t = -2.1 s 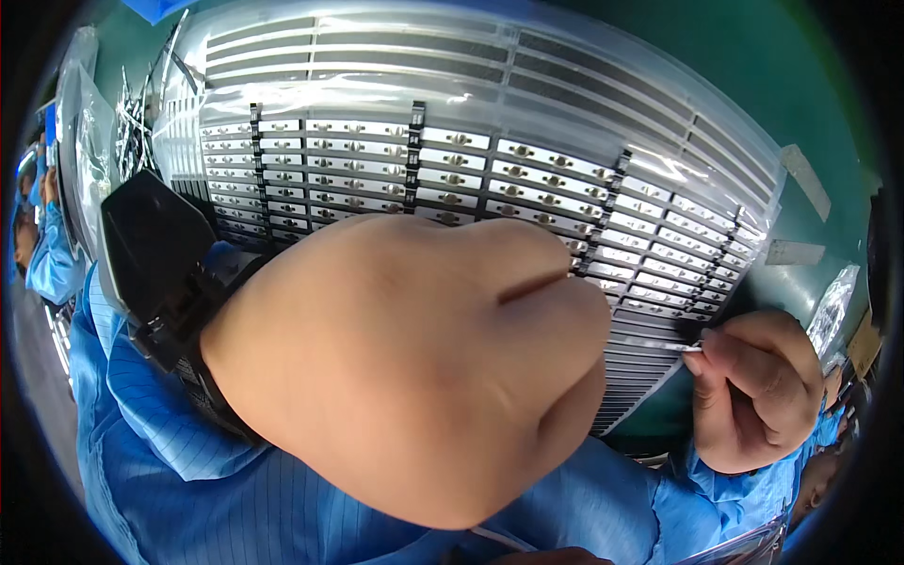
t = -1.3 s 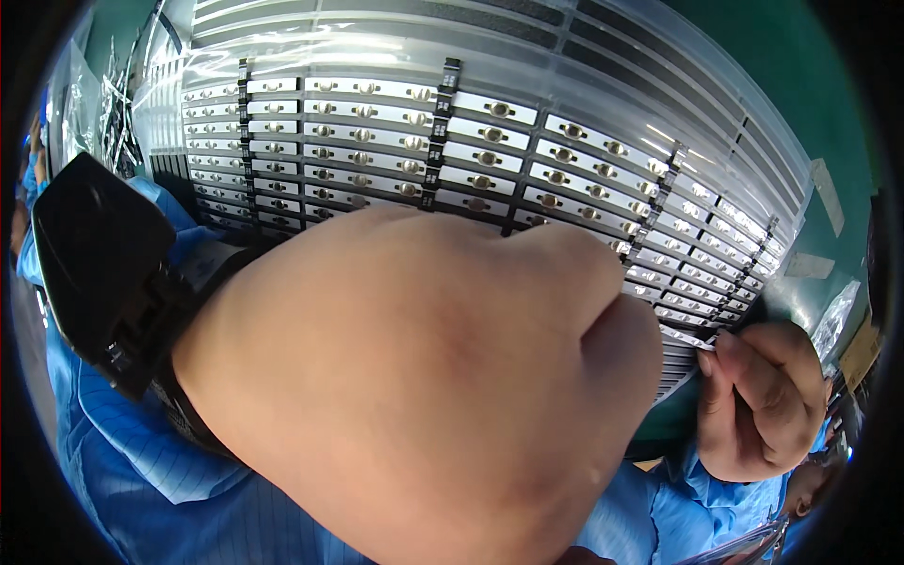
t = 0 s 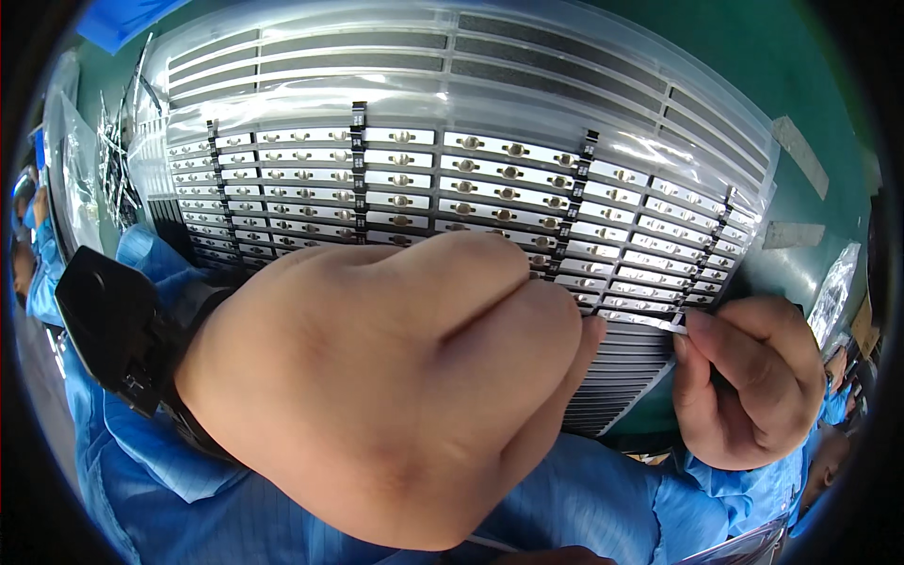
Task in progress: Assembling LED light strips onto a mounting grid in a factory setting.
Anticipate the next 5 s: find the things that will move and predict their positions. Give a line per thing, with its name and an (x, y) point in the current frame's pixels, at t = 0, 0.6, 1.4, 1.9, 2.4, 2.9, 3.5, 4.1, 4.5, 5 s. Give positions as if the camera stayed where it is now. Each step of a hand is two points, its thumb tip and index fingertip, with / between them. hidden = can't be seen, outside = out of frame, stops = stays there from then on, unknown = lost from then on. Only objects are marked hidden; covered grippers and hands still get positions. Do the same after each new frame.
white LED strip: (638, 321) (655, 312) (668, 303) (666, 306) hidden hidden hidden hidden hidden hidden
white LED strip: hidden hidden hidden hidden hidden (34, 212) (57, 164) hidden outside (692, 454)
thin black strip: hidden hidden hidden hidden hidden (50, 232) (84, 179) (51, 177) outside (647, 448)
left hand: (487, 362)/(556, 322) (503, 336)/(601, 309) (522, 330)/(637, 302) (510, 330)/(632, 298) (327, 533)/(359, 541) (40, 253)/(27, 224) (60, 209)/(49, 184) (29, 252)/(36, 245) outside (588, 509)/(604, 513)
right hand: (686, 338)/(696, 321) (691, 328)/(701, 309) (710, 328)/(730, 303) (674, 360)/(693, 321) (726, 472)/(739, 442) outside/(712, 557) (696, 549)/(717, 530) (692, 554)/(712, 548) (675, 547)/(708, 533) (708, 432)/(730, 429)

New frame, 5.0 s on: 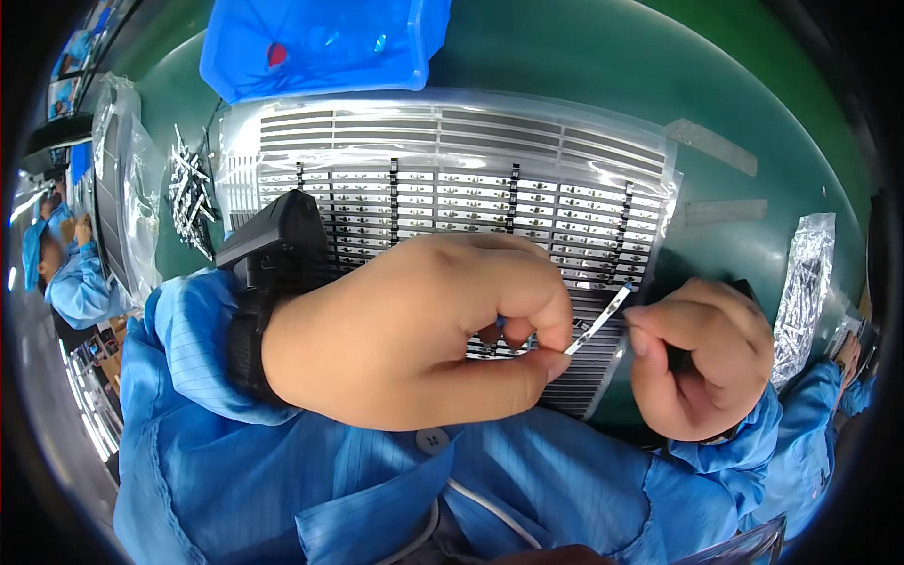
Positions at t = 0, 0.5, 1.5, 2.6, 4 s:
white LED strip: (597, 321) (595, 342) (581, 361) (554, 388) (556, 372)
thin black strip: (556, 287) (628, 262) stops
left hand: (531, 372)/(535, 358) (532, 366)/(573, 348) (527, 371)/(533, 360) (528, 407)/(556, 397) (535, 386)/(548, 352)
right hand: (632, 332)/(634, 311) (588, 382)/(600, 331) (594, 371)/(599, 332) (564, 393)/(571, 367) (566, 383)/(581, 376)

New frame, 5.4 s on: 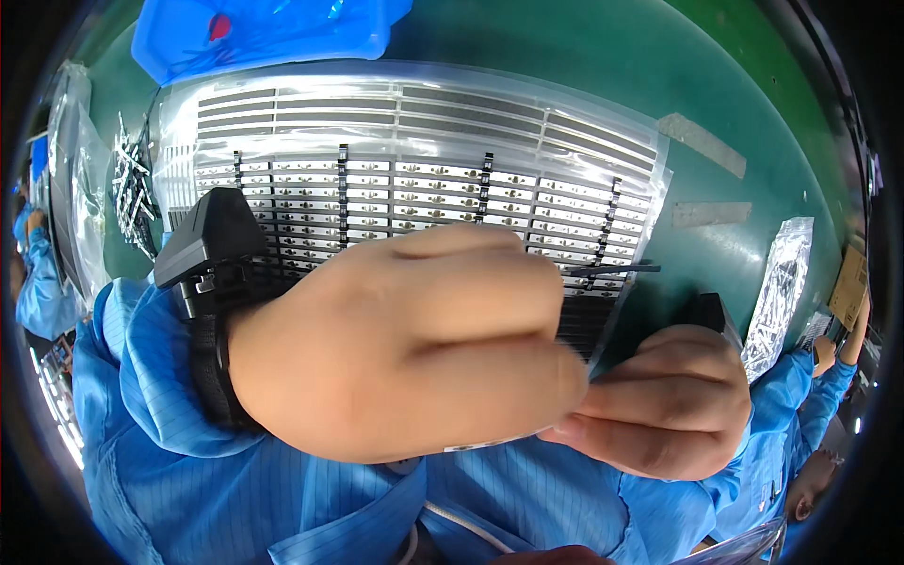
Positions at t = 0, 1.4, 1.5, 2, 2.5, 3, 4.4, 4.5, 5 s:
white LED strip: (494, 442) hidden hidden (527, 428) (582, 353) (573, 309) (531, 306) stops
left hand: (541, 391)/(542, 370) (504, 433)/(529, 404) (505, 415)/(522, 383) (505, 399)/(507, 380) (472, 364)/(484, 347) (430, 336)/(472, 287) (419, 324)/(457, 300) (425, 317)/(460, 292) (424, 324)/(461, 290)
right hand: (564, 419)/(563, 418) (558, 439)/(576, 435) (548, 417)/(570, 416) (529, 403)/(546, 411) (610, 365)/(618, 352) (595, 331)/(604, 319) (591, 333)/(585, 313) stops

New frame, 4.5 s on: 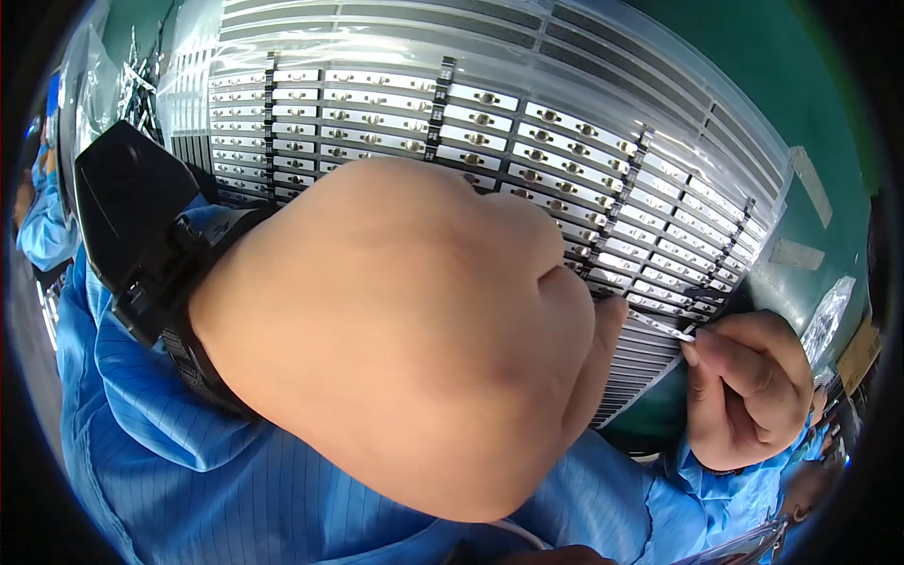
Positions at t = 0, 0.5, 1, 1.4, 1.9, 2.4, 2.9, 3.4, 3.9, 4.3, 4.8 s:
white LED strip: (654, 323) (652, 321) (660, 317) (667, 305) (675, 300) (677, 299) (690, 301) (690, 298) (691, 322) hidden hidden
left hand: (524, 319)/(590, 302) (524, 329)/(594, 299) (517, 331)/(606, 308) (527, 321)/(614, 298) (568, 303)/(630, 297) (564, 306)/(632, 293) (571, 298)/(650, 289) (571, 297)/(652, 284) (552, 320)/(654, 304) unknown
right hand: (686, 355)/(697, 340) (685, 354)/(696, 339) (688, 350)/(702, 335) (697, 336)/(710, 325) (706, 329)/(722, 313) (704, 325)/(724, 313) (728, 342)/(735, 313) (721, 341)/(727, 314) (738, 357)/(754, 332) (853, 360)/(861, 361) (823, 410)/(830, 409)

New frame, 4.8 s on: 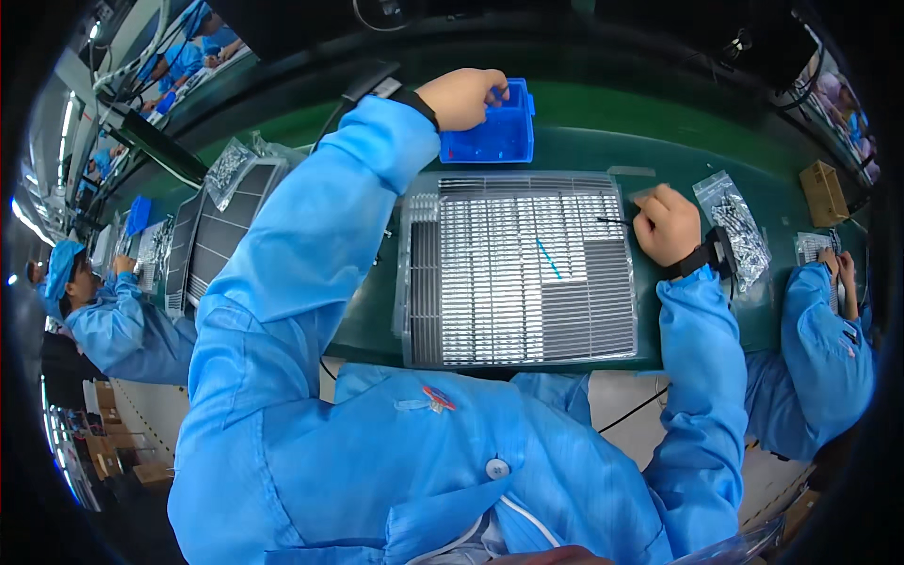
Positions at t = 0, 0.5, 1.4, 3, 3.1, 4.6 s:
blue backing film strip: (549, 258) (549, 258) (549, 258) (529, 256) (530, 255) hidden
left hand: (474, 107)/(500, 102) (465, 127)/(492, 123) (459, 110)/(481, 112) (526, 243)/(531, 239) (525, 242)/(531, 240) (284, 436)/(291, 451)
right hand: (645, 211)/(641, 203) (653, 251)/(651, 246) (658, 243)/(656, 238) (659, 232)/(657, 227) (659, 232)/(657, 227) (671, 253)/(664, 245)

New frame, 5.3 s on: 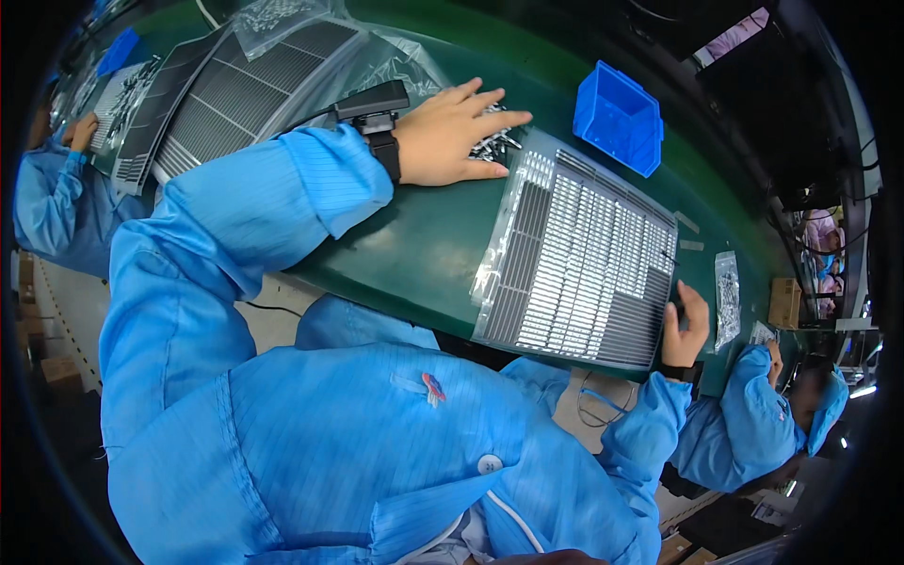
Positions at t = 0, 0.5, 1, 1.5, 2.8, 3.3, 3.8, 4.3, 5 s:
thin black strip: (670, 258) (670, 258) (670, 258) (670, 258) (670, 258) (589, 235) (609, 186) (555, 191) (589, 207)
slotted plastic tray of LED strips: (590, 261) (590, 261) (571, 274) (553, 283) (467, 243) (474, 238) (485, 261) stops
pile of LED strips: (490, 137) (490, 104) (475, 92) stops
left hand: (499, 167)/(516, 106) (497, 135)/(511, 94) (518, 225)/(554, 140) (495, 228)/(512, 164) (458, 339)/(526, 295) (478, 333)/(546, 278) (552, 207)/(563, 175) (543, 160)/(548, 154) (574, 178)/(578, 168)
right hand: (671, 304)/(682, 283) (637, 330)/(648, 300) (655, 315)/(659, 293) (621, 310)/(645, 289) (608, 263)/(626, 247) (599, 237)/(604, 230) (611, 184)/(610, 183) (571, 179)/(574, 167) (607, 193)/(612, 184)

